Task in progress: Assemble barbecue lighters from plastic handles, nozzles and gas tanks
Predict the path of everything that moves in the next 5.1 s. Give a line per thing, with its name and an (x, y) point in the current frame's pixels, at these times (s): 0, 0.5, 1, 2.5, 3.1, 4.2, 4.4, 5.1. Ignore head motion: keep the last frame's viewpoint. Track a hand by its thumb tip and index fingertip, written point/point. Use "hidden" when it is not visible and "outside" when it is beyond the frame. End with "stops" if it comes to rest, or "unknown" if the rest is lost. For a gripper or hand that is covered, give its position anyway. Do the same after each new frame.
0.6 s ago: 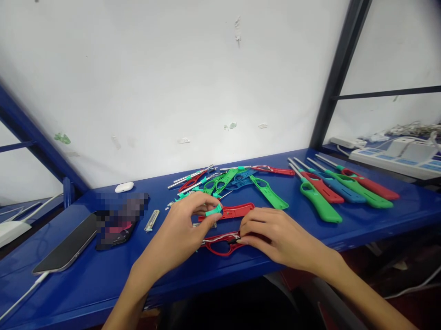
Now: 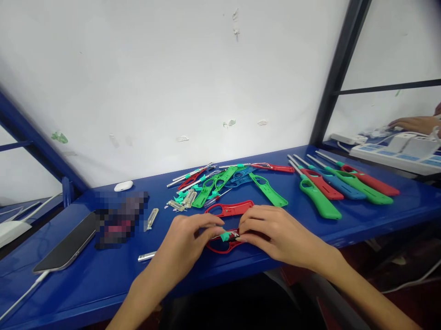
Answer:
teal plastic trigger: (225, 237) (224, 239) (226, 240) (227, 240) (226, 240) (227, 241) (229, 242) (230, 244)
left hand: (220, 227)/(225, 231) (215, 233)/(223, 224) (219, 238)/(227, 237) (215, 232)/(228, 235) (214, 233)/(228, 234) (215, 234)/(229, 233) (219, 236)/(229, 238) (221, 239)/(232, 240)

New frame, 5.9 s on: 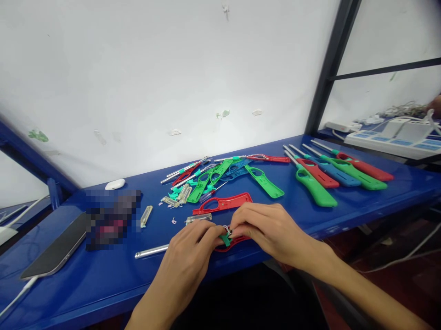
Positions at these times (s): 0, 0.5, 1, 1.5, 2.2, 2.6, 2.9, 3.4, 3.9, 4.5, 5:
red lighter handle half with metal nozzle: (221, 246) (221, 245) (219, 244) (218, 243) (216, 238) stops
teal plastic trigger: (226, 239) (225, 239) (225, 239) (223, 236) (222, 233) (221, 231) (221, 230) (220, 233) stops
left hand: (220, 236)/(227, 236) (217, 235)/(226, 236) (214, 236)/(227, 233) (212, 235)/(227, 230) (206, 231)/(222, 228) (203, 227)/(220, 226) (202, 225)/(212, 219) (206, 229)/(216, 226) (201, 226)/(212, 224) (203, 228)/(212, 230) (202, 229)/(216, 226)
right hand: (232, 229)/(233, 232) (232, 230)/(233, 239) (230, 232)/(233, 236) (230, 229)/(235, 233) (233, 234)/(239, 236) (233, 234)/(239, 236) (232, 233)/(239, 236) (233, 234)/(238, 235) (232, 233)/(238, 235) (239, 233)/(222, 237) (238, 232)/(221, 237)

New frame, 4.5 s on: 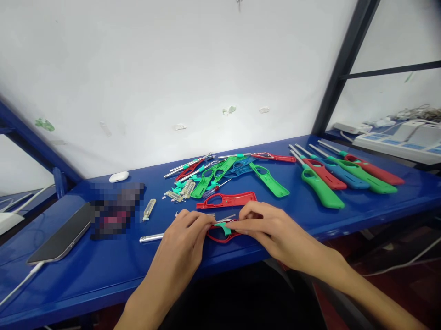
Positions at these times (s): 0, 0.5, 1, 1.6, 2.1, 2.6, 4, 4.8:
red lighter handle half with metal nozzle: (219, 234) (220, 234) (219, 233) (218, 233) (217, 234) (213, 233) (210, 236) (210, 236)
clear gas tank: (207, 215) (207, 215) (207, 215) (207, 215) (207, 215) (207, 215) (217, 204) (237, 196)
left hand: (206, 223)/(216, 225) (206, 224)/(219, 222) (216, 240)/(225, 222) (201, 236)/(212, 217) (193, 234)/(200, 232) (196, 233)/(206, 221) (177, 213)/(179, 219) (173, 207)/(178, 205)
right hand: (243, 229)/(225, 232) (241, 229)/(225, 233) (242, 235)/(232, 233) (238, 235)/(229, 230) (237, 236)/(228, 229) (249, 204)/(233, 200) (211, 204)/(218, 206) (237, 192)/(228, 204)

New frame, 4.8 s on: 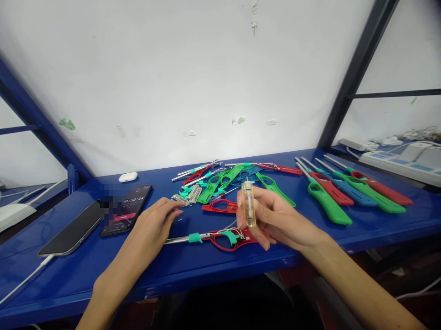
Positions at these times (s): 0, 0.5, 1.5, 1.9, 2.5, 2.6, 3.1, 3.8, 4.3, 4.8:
clear gas tank: (249, 204) (233, 210) (217, 228) (217, 227) (219, 227) (219, 226) (222, 222) (224, 223) (224, 223) (224, 229)
left hand: (181, 210)/(186, 208) (192, 214)/(195, 212) (201, 220)/(203, 223) (203, 220)/(205, 225) (205, 221)/(208, 225) (205, 221)/(207, 224) (210, 221)/(208, 230) (207, 221)/(205, 228) (207, 223)/(207, 228) (205, 223)/(207, 223)
right hand: (250, 200)/(240, 210) (234, 213)/(232, 214) (220, 229)/(220, 230) (222, 227)/(220, 228) (224, 222)/(220, 225) (225, 221)/(221, 223) (228, 214)/(220, 210) (225, 225)/(219, 217) (228, 224)/(226, 213) (226, 232)/(225, 222)

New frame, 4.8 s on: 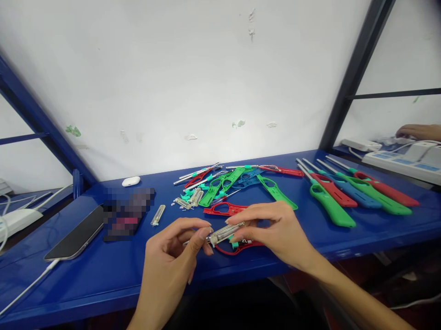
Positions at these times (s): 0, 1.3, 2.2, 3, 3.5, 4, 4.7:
clear gas tank: (225, 233) (226, 229) (226, 231) (227, 241) (226, 240) (226, 229) (266, 216)
small white valve lever: (209, 237) (213, 237) (212, 239) (216, 254) (215, 251) (213, 236) (252, 217)
left hand: (206, 226)/(208, 227) (210, 230)/(213, 237) (210, 231)/(200, 227) (203, 245)/(177, 281) (201, 242)/(174, 280) (202, 232)/(180, 264) (221, 223)/(226, 219)
right hand: (228, 235)/(226, 225) (231, 226)/(228, 221) (233, 232)/(222, 224) (237, 229)/(226, 234) (237, 227)/(225, 231) (238, 224)/(227, 219) (273, 216)/(265, 215)

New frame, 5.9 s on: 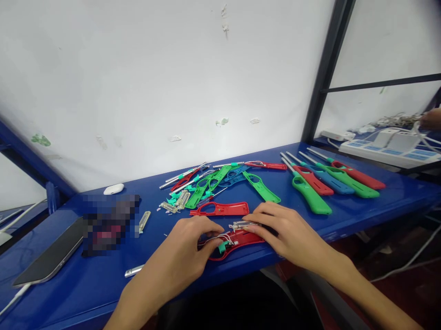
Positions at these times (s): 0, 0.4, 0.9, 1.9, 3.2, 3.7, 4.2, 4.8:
clear gas tank: (243, 225) (243, 224) (242, 224) (245, 220) (235, 215) (235, 214) (235, 214) hidden
left hand: (218, 237)/(226, 236) (226, 250)/(231, 250) (221, 250)/(229, 234) (222, 248)/(231, 232) (214, 257)/(213, 245) stops
right hand: (250, 225)/(243, 225) (250, 225)/(242, 223) (250, 225)/(242, 224) (250, 219)/(243, 219) (236, 233)/(222, 243) (234, 240)/(223, 245) (234, 239)/(224, 243) (237, 236)/(221, 244)

